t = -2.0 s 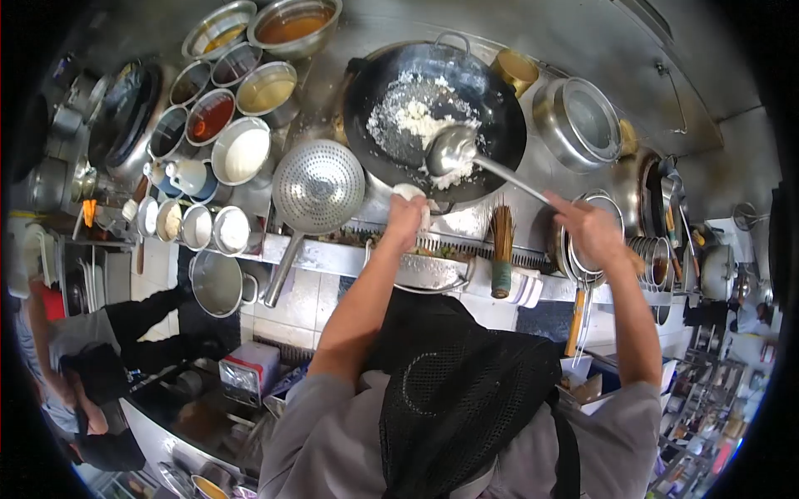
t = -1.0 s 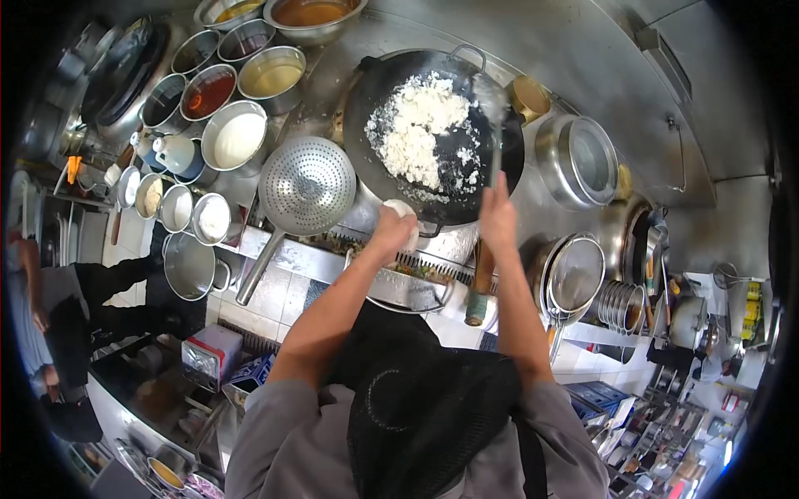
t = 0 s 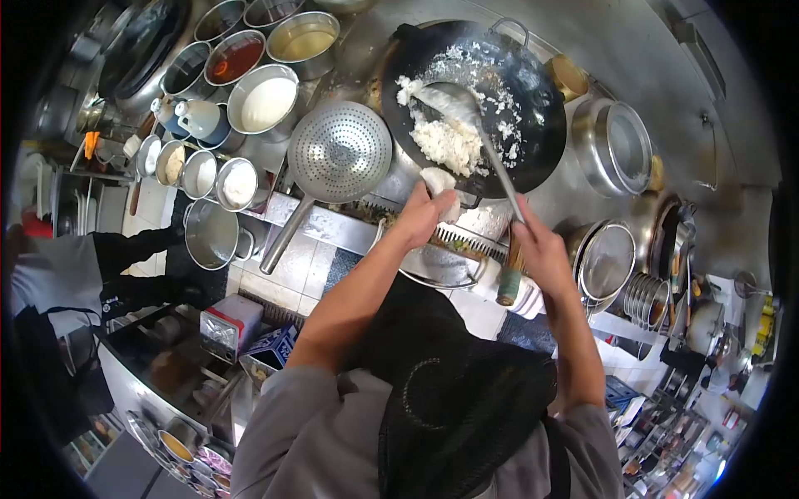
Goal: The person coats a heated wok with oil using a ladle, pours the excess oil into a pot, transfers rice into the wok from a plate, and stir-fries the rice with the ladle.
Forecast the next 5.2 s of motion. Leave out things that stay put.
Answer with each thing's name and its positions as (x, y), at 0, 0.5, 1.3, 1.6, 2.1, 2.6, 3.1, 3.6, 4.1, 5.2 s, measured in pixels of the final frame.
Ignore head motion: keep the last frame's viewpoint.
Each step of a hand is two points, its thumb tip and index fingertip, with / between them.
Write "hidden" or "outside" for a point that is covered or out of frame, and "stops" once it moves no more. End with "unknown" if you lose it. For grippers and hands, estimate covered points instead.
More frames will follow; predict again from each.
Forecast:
long metal ladle with wooden handle: (493, 160) (497, 205) (513, 149) (508, 136) (483, 165) (522, 161) (496, 162) (525, 172) (563, 167) (487, 150)
white rice: (449, 137) (449, 109) (456, 106) (455, 103) (460, 95) (453, 107) (465, 112) (460, 108) (459, 94) (443, 119)
right hand: (520, 232)/(522, 202) (526, 254)/(525, 226) (517, 214)/(526, 186) (513, 205)/(519, 179) (500, 216)/(504, 188) (528, 222)/(533, 200) (526, 216)/(524, 186) (564, 231)/(562, 202) (592, 222)/(591, 192) (513, 204)/(516, 178)

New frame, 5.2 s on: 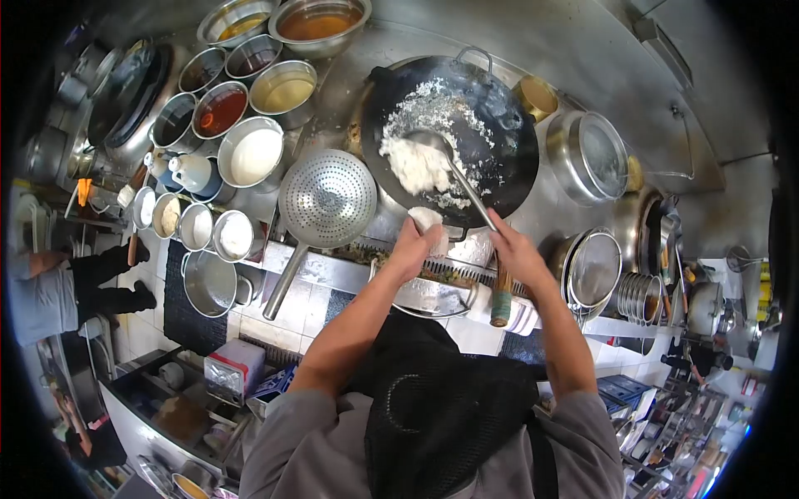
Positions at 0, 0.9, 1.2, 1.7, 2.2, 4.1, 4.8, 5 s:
black wok: (449, 141) (454, 146) (454, 154) (460, 185) (459, 155) (456, 142) stops
long metal ladle with wooden handle: (464, 185) (511, 194) (524, 223) (505, 239) (508, 240) (490, 207) (484, 187) (497, 237)
white folded cloth: (427, 222) (426, 220) (429, 234) (433, 252) (425, 225) (412, 211) (418, 213) (423, 212)
white rice: (422, 157) (442, 166) (441, 178) (449, 183) (444, 170) (485, 173) (470, 172) (443, 175)
left hand: (440, 223)/(433, 212) (442, 217)/(435, 209) (443, 240)/(435, 226) (445, 271)/(442, 262) (436, 223)/(436, 219) (427, 220)/(419, 211) (434, 218)/(421, 216) (437, 218)/(415, 205)
right hand: (494, 233)/(494, 207) (539, 256)/(541, 230) (555, 287)/(555, 262) (545, 281)/(538, 255) (532, 266)/(518, 256) (507, 225)/(504, 235) (493, 192)/(493, 199) (511, 259)/(498, 253)

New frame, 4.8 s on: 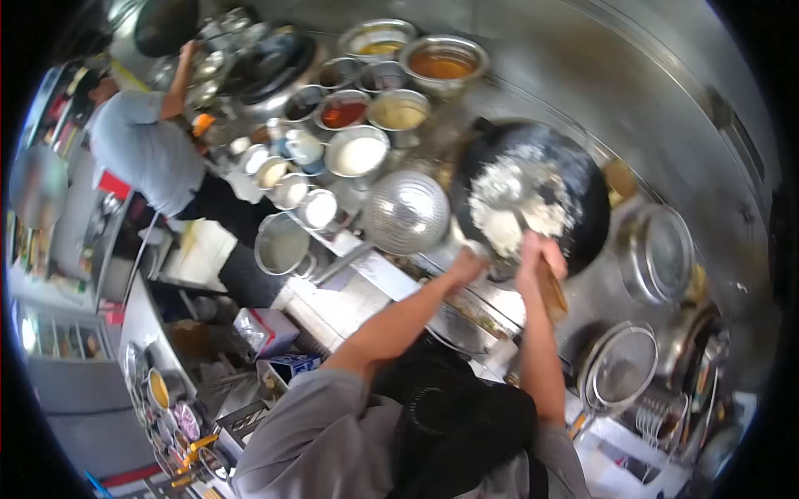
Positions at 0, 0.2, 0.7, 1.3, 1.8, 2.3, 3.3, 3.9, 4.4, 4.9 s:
long metal ladle with wooden handle: (524, 228) (520, 272) (525, 232) (538, 263) (551, 240) (567, 230) (575, 238) (583, 216) (566, 212) (559, 195)
white rice: (516, 212) (488, 204) (513, 210) (517, 206) (530, 206) (537, 208) (526, 200) (520, 191) (513, 195) (502, 212)
right hand: (530, 234)/(531, 243) (525, 293)/(517, 288) (527, 243)/(526, 243) (539, 280)/(537, 289) (553, 251)/(553, 262) (567, 235)/(567, 243) (604, 242)/(595, 257) (638, 186)/(629, 208) (609, 183)/(603, 207) (595, 172)/(587, 196)

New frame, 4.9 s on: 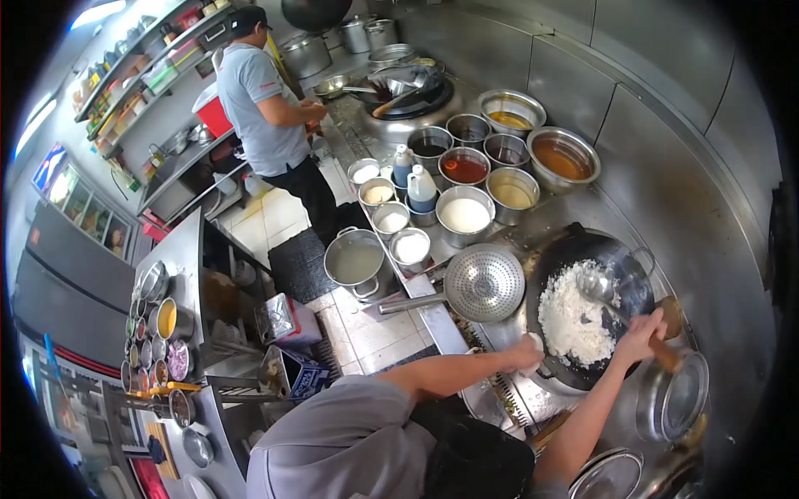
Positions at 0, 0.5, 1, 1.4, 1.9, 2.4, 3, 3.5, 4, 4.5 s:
long metal ladle with wooden handle: (624, 317) (581, 400) (560, 402) (596, 383) (577, 356) (606, 421) (610, 354) (615, 337) (590, 384) (583, 373)
white folded cloth: (533, 346) (533, 344) (536, 346) (517, 351) (484, 344) (536, 354) (534, 349) stops
white rice: (576, 316) (580, 311) (569, 304) (568, 312) (564, 310) (572, 313) (573, 301) (568, 302) (563, 304) (567, 292)
left hand: (543, 350)/(528, 336) (543, 352)/(533, 343) (545, 349)/(529, 338) (527, 330)/(528, 342) (486, 325)/(494, 342) (550, 352)/(547, 352) (543, 355)/(544, 357) (545, 351)/(546, 352) stops
right hand: (658, 307)/(645, 325) (599, 428)/(588, 438) (554, 461)/(559, 434) (564, 438)/(587, 422) (558, 405)/(575, 380) (591, 491)/(609, 465) (590, 389)/(605, 381) (593, 364)/(608, 358) (586, 450)/(603, 423) (581, 440)/(596, 417)

